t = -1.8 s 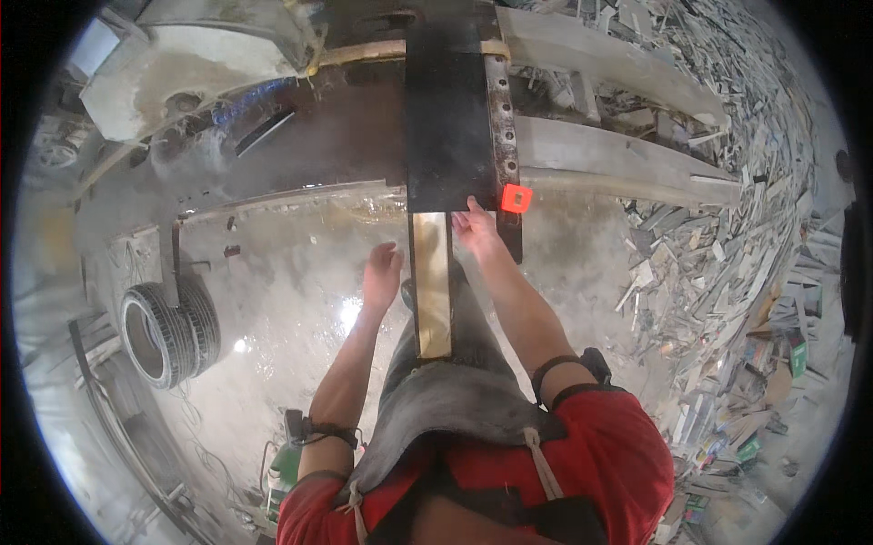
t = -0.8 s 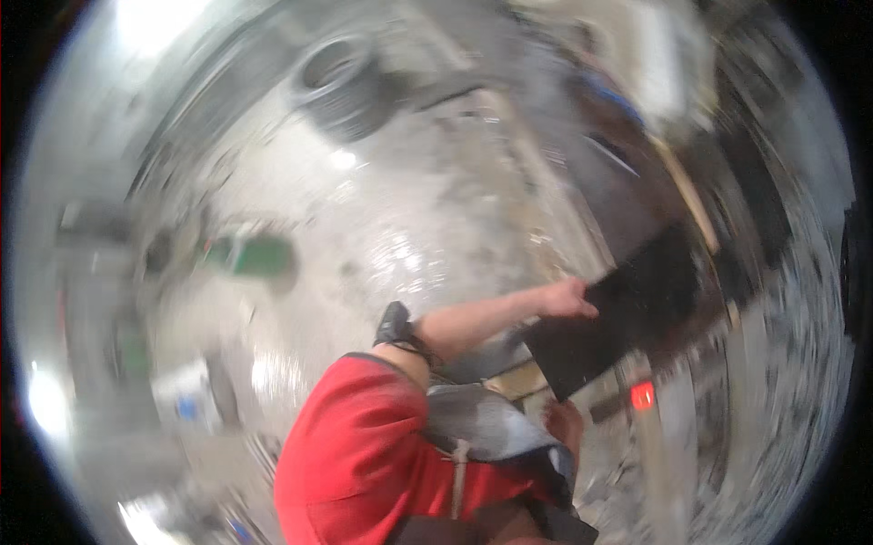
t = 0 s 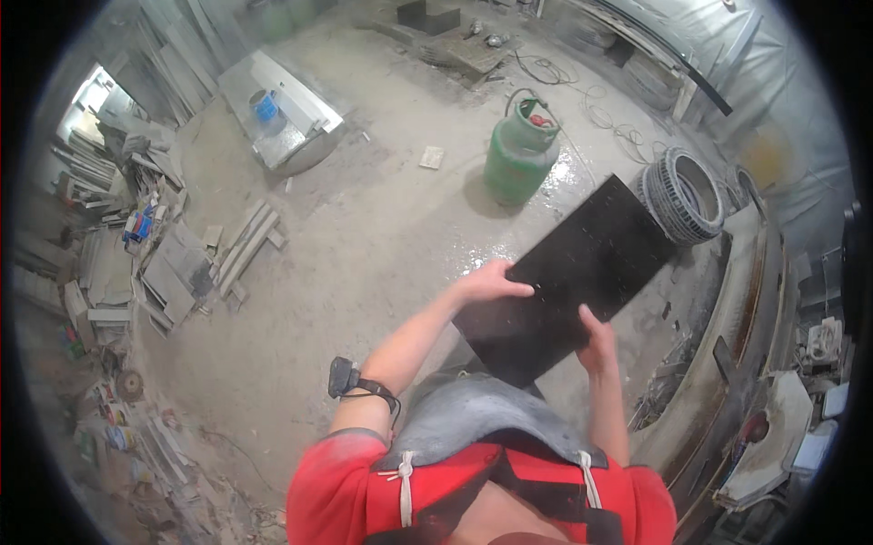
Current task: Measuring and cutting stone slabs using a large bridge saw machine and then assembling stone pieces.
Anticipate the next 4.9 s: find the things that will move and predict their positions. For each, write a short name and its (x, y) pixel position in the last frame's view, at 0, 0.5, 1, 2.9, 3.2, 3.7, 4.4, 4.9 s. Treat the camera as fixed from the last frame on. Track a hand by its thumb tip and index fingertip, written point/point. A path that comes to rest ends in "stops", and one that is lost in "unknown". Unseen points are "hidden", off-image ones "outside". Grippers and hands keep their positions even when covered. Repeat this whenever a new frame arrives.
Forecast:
long black polished stone slab: (566, 279) (455, 84) (427, 38) (420, 22) (423, 15) (415, 17) stops
black rectangular stone slab: (443, 20) (443, 20) (443, 20) (443, 17) outside (379, 4) (387, 22) (394, 18)
left hand: (529, 290)/(527, 281) (316, 276)/(315, 286) (318, 125)/(319, 128) (439, 24)/(436, 26) outside (372, 2)/(371, 4) (379, 21)/(376, 23) (390, 28)/(389, 33)
right hand: (584, 303)/(578, 290) (483, 125)/(478, 128) (451, 73)/(447, 74) (418, 38)/(416, 41) (419, 35)/(416, 37) (414, 34)/(411, 37) (412, 28)/(408, 32) (412, 27)/(408, 29)

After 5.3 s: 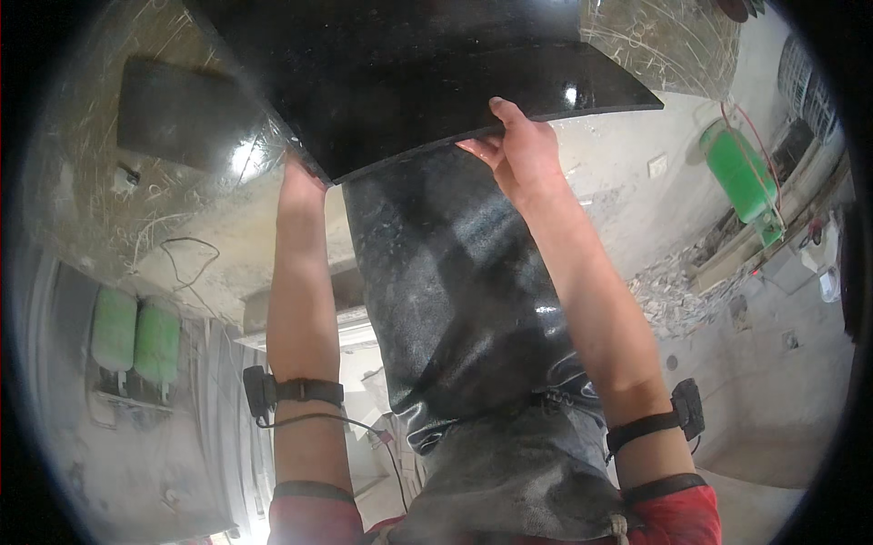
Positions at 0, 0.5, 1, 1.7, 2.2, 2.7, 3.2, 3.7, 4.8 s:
long black polished stone slab: (475, 98) (472, 100) (493, 105) (471, 36) (499, 47) (464, 110) stops
black rectangular stone slab: (184, 116) (184, 116) (184, 116) (184, 116) (184, 116) (165, 136) (145, 157) (73, 361) (740, 40)
left hand: (307, 94)/(332, 84) (301, 98)/(325, 87) (313, 119)/(326, 102) (362, 83)/(350, 72) (389, 76)/(363, 69) (230, 150)/(202, 173) (178, 162)/(197, 159) (154, 293)/(170, 258) outside
right hand: (493, 98)/(483, 118) (490, 100)/(479, 120) (537, 83)/(511, 95) outside (153, 125)/(151, 94) (197, 98)/(201, 48) (161, 124)/(173, 84) unknown

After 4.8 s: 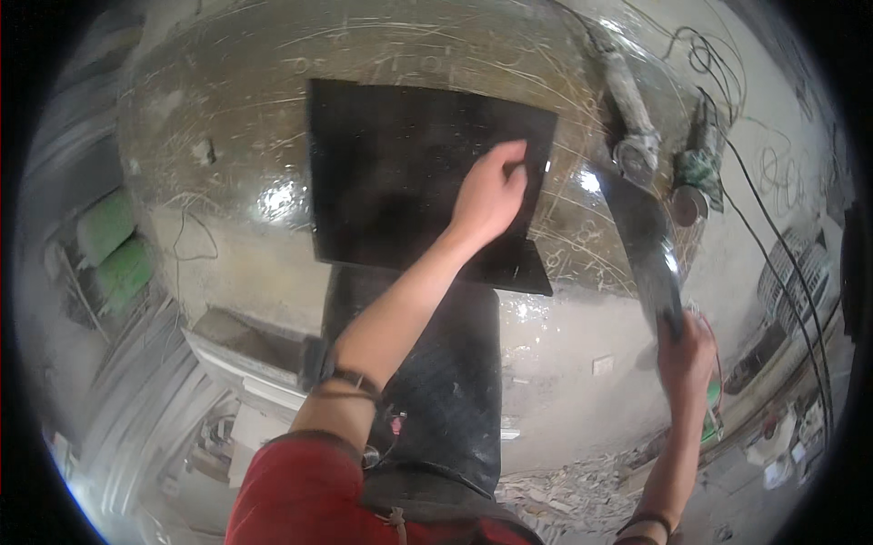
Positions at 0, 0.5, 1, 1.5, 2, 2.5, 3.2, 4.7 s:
black rectangular stone slab: (644, 252) (369, 86) (363, 88) (377, 81) (379, 83) (391, 78) (386, 83) (421, 89)
left hand: (520, 170)/(519, 149) (296, 134)/(304, 126) (321, 90)/(337, 92) (348, 80)/(362, 83) (353, 85)/(365, 79) (355, 89)/(367, 79) (350, 81)/(363, 81) (345, 88)/(361, 81)
right hand: (664, 317)/(674, 312) (468, 76)/(477, 55) (462, 88)/(475, 68) (448, 91)/(461, 75) (449, 103)/(457, 81) (460, 93)/(474, 81) (458, 92)/(468, 84) (526, 113)/(531, 93)

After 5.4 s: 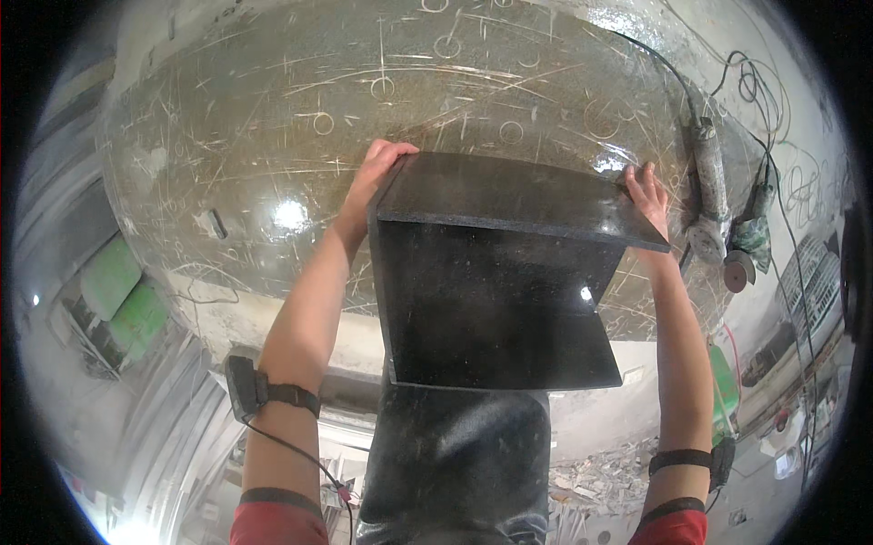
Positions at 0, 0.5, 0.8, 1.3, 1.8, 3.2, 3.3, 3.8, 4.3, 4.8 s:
long black polished stone slab: (498, 347) (498, 347) (498, 347) (498, 347) (498, 347) (484, 353) (487, 350) (515, 341) (508, 350) (515, 345)
black rectangular stone slab: (521, 198) (527, 203) (490, 204) (521, 220) (521, 220) (521, 220) (521, 220) (521, 220) (506, 153) (495, 158)
left hand: (407, 167)/(418, 151) (431, 151)/(442, 138) (362, 211)/(349, 192) (444, 299)/(434, 279) (458, 299)/(429, 280) (419, 309)/(430, 294) (422, 301)/(432, 287) (440, 309)/(446, 287) (413, 305)/(421, 298) (424, 302)/(426, 296)
right hand: (626, 199)/(628, 168) (640, 191)/(652, 154) (654, 189)/(668, 157) (776, 263)/(799, 220) (785, 248)/(804, 202) (541, 370)/(530, 351) (538, 373)/(532, 352) (539, 253)/(556, 165) (499, 191)/(502, 155) (491, 195)/(492, 162)

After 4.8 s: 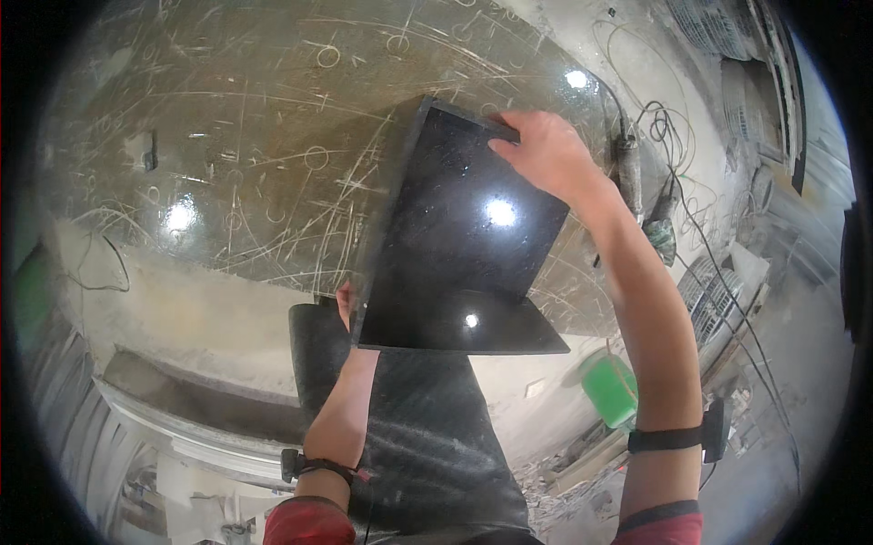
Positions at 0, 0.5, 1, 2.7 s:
black rectangular stone slab: (494, 125) (506, 131) (514, 157) (514, 157)
left hand: (356, 287)/(357, 281) (339, 284)/(355, 273) (296, 235)/(293, 211) (246, 436)/(242, 427)
right hand: (497, 146)/(496, 125) (531, 167)/(535, 120) (526, 272)/(541, 237) (558, 372)/(563, 355)

